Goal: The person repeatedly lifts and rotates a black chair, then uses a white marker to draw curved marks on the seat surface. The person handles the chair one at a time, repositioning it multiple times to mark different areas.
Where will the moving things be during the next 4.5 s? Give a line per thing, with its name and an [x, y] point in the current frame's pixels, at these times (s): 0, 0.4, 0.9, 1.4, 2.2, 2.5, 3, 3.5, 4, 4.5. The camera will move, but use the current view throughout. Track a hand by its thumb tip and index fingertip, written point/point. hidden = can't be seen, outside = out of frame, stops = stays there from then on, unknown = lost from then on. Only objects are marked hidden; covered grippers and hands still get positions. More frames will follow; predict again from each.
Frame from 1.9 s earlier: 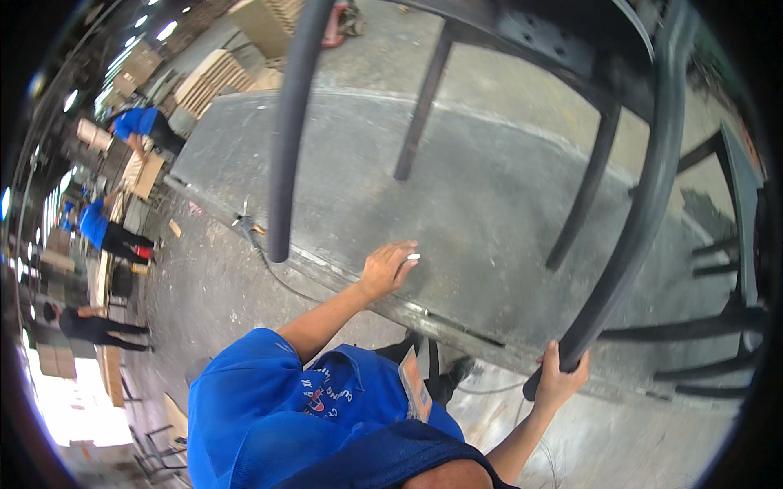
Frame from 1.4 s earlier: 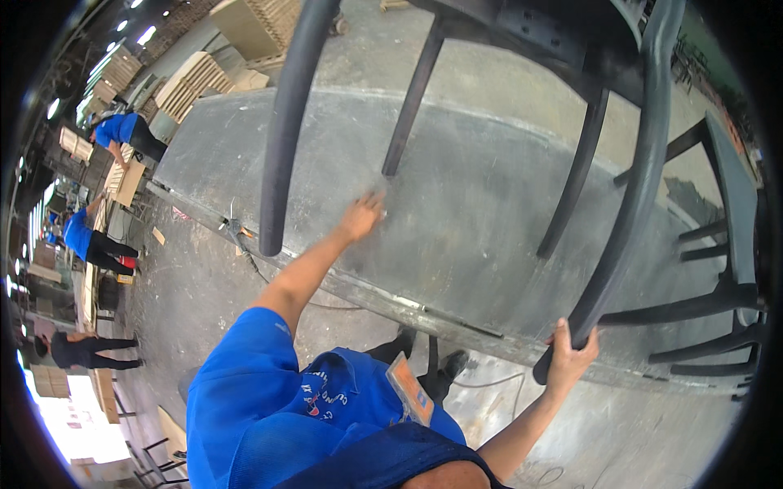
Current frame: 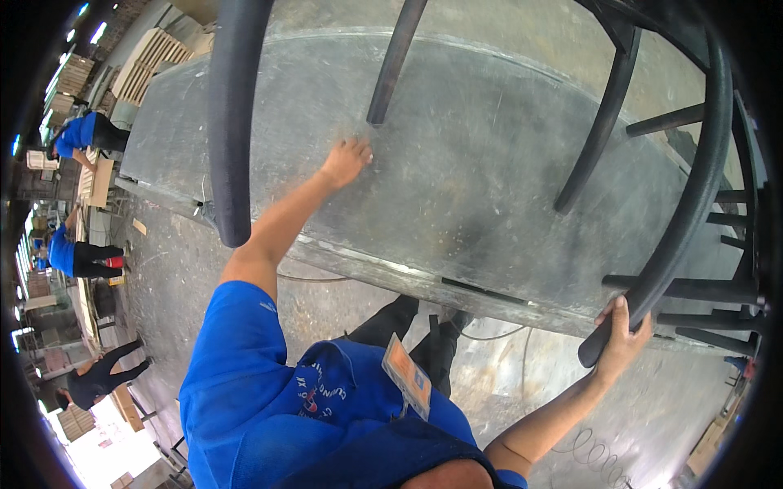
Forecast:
black wooden chair: [636, 15] outside outside outside outside outside outside hidden hidden hidden
white chalk marker: [369, 158] [369, 237] [259, 31] [462, 172] [455, 293] [451, 329] [426, 313] [365, 273] [478, 321] [523, 271]
left hand: [361, 162]/[365, 152] [371, 237]/[362, 227] [264, 41]/[241, 36] [466, 174]/[467, 169] [475, 314]/[497, 319] [441, 335]/[464, 334] [443, 314]/[474, 318] [377, 291]/[403, 268] [476, 327]/[458, 321] [521, 276]/[498, 273]
right hand: [620, 295]/[621, 298] [593, 306]/[597, 310] [568, 304]/[579, 297] [554, 293]/[571, 278] [483, 350]/[480, 326] [602, 160]/[559, 159] [694, 236]/[666, 226] [707, 255]/[716, 241] [716, 223]/[722, 199] [691, 271]/[706, 242]

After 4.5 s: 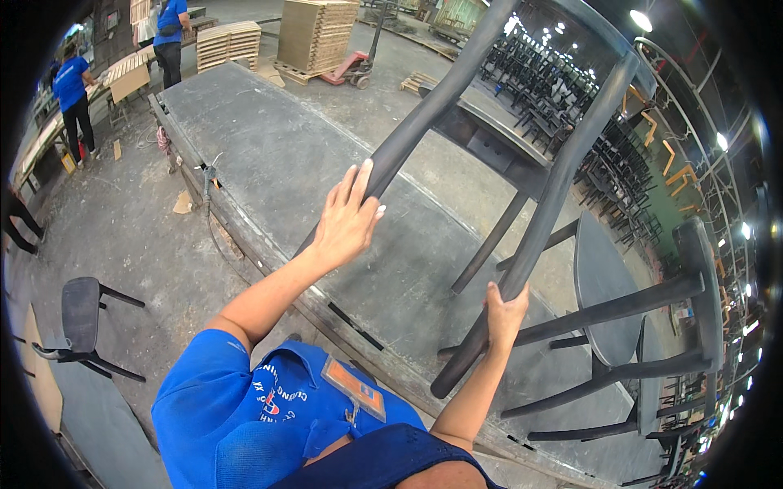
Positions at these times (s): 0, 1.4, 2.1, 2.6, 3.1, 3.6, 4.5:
black wooden chair: [487, 134] [485, 129] [485, 153] [514, 198] [506, 207] [497, 179] [454, 140]
white chalk marker: [380, 210] [420, 151] [358, 212] [368, 193] hidden hidden [251, 210]
left hand: [379, 212]/[372, 206] [419, 153]/[411, 145] [355, 214]/[347, 210] [366, 195]/[359, 188] [377, 169]/[370, 162] [355, 174]/[350, 170] [250, 210]/[256, 218]
right hand: [492, 284]/[510, 276] [497, 250]/[511, 246] [450, 360]/[451, 344] [471, 321]/[496, 322] [490, 303]/[511, 304] [482, 304]/[508, 305] [362, 355]/[370, 355]

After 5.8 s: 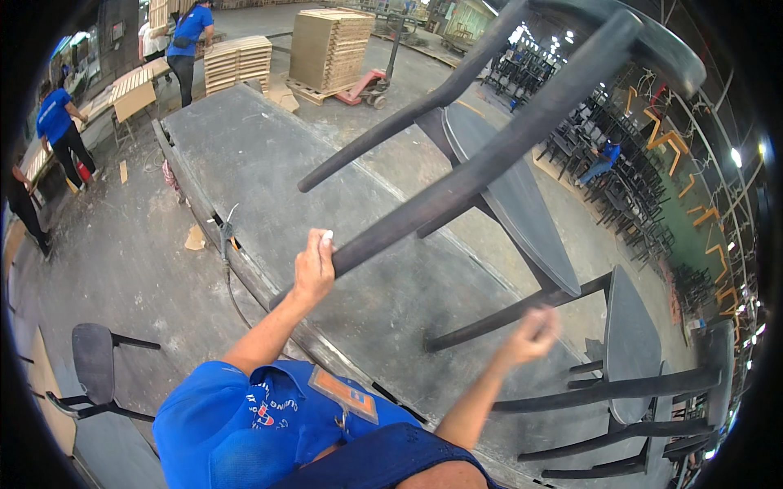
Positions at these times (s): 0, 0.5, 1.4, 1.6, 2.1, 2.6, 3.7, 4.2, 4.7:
black wooden chair: [508, 196] [461, 183] [416, 164] [417, 167] [426, 165] stops
white chalk marker: [327, 236] [301, 191] [332, 184] [328, 198] [291, 180] [272, 161] [293, 152] [288, 157] [291, 166]
left hand: [325, 238]/[326, 234] [300, 193]/[304, 192] [331, 188]/[325, 183] [331, 199]/[323, 197] [296, 182]/[292, 178] [275, 164]/[273, 155] [292, 157]/[289, 151] [294, 163]/[287, 158] [295, 171]/[291, 167]
right hand: [526, 308]/[539, 306] [549, 251]/[545, 249] [519, 234]/[523, 222] [519, 233]/[522, 221] [514, 230]/[516, 219] [510, 230]/[513, 218] stops

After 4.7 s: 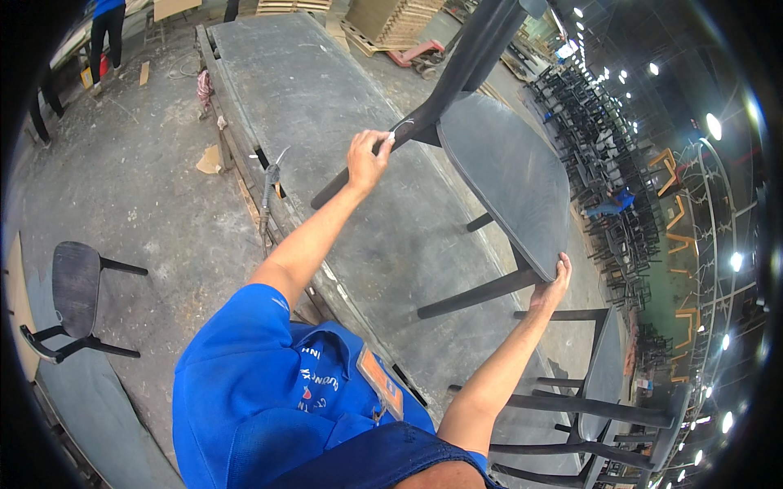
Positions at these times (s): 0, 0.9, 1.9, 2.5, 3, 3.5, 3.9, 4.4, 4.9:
black wooden chair: [507, 177] [510, 184] [457, 365] [405, 301] [394, 258] [388, 261] [379, 295] [467, 210] [458, 215]
white chalk marker: [390, 136] hidden hidden hidden hidden hidden hidden [96, 41] [373, 187]
left hand: [393, 142]/[390, 137] outside unknown
right hand: [560, 263]/[563, 253] [551, 256]/[556, 252] [464, 395]/[493, 380] [421, 410]/[457, 410] [345, 242]/[413, 203] [366, 213]/[414, 169] [543, 320]/[582, 326] [534, 286]/[567, 297] [514, 310]/[549, 313]

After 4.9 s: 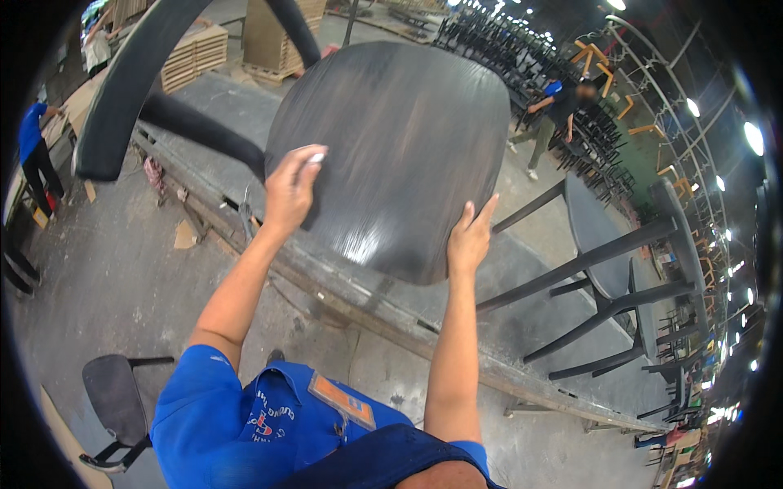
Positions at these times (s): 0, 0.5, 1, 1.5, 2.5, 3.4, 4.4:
black wooden chair: [389, 156] [390, 164] [383, 162] [385, 157] [390, 152] [378, 151] [386, 140]
white chalk marker: [316, 158] [467, 70] [464, 73] [356, 66] [359, 69] [396, 58] [283, 209]
left hand: [315, 166]/[319, 154] [471, 75]/[470, 66] [466, 74]/[466, 69] [361, 65]/[357, 63] [363, 72]/[358, 68] [396, 60]/[396, 52] [281, 209]/[283, 203]
right hand: [468, 204]/[500, 195] [458, 217]/[494, 206] [458, 213]/[491, 202] [464, 210]/[492, 200] [472, 204]/[499, 191] [467, 200]/[493, 187] [483, 182]/[486, 177]

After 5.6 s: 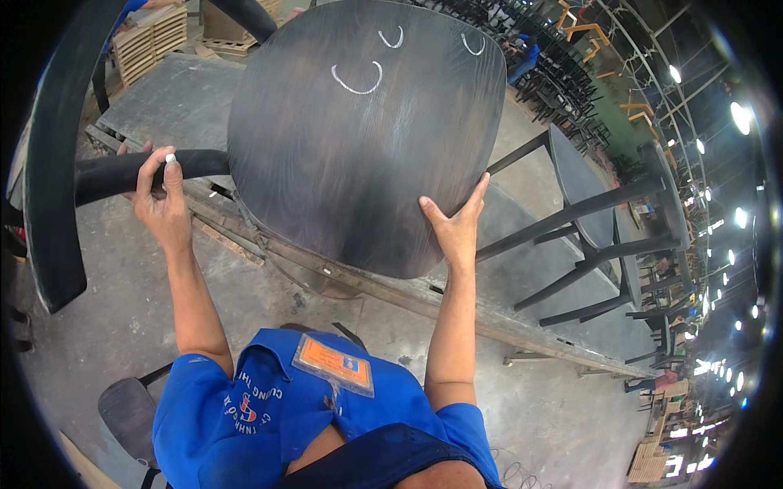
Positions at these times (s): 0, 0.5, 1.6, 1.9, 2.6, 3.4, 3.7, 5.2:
black wooden chair: [365, 134] [366, 140] [365, 128] [363, 126] [361, 129] [323, 128] [311, 125] [327, 118]
white chalk marker: [170, 159] [157, 197] [185, 151] [399, 171] [409, 174] [161, 140] [177, 126] [185, 102]
left hand: [171, 161]/[170, 150] [161, 195]/[155, 184] [205, 149]/[193, 143] [396, 177]/[396, 168] [405, 179]/[409, 171] [164, 139]/[164, 132] [179, 126]/[178, 121] [188, 102]/[184, 96]
right hand: [423, 201]/[490, 178] [427, 225]/[495, 192] [473, 126]/[483, 133] [468, 122]/[479, 127] [467, 125]/[475, 127] [460, 135]/[504, 125] [310, 214]/[350, 143] [330, 275]/[313, 210]

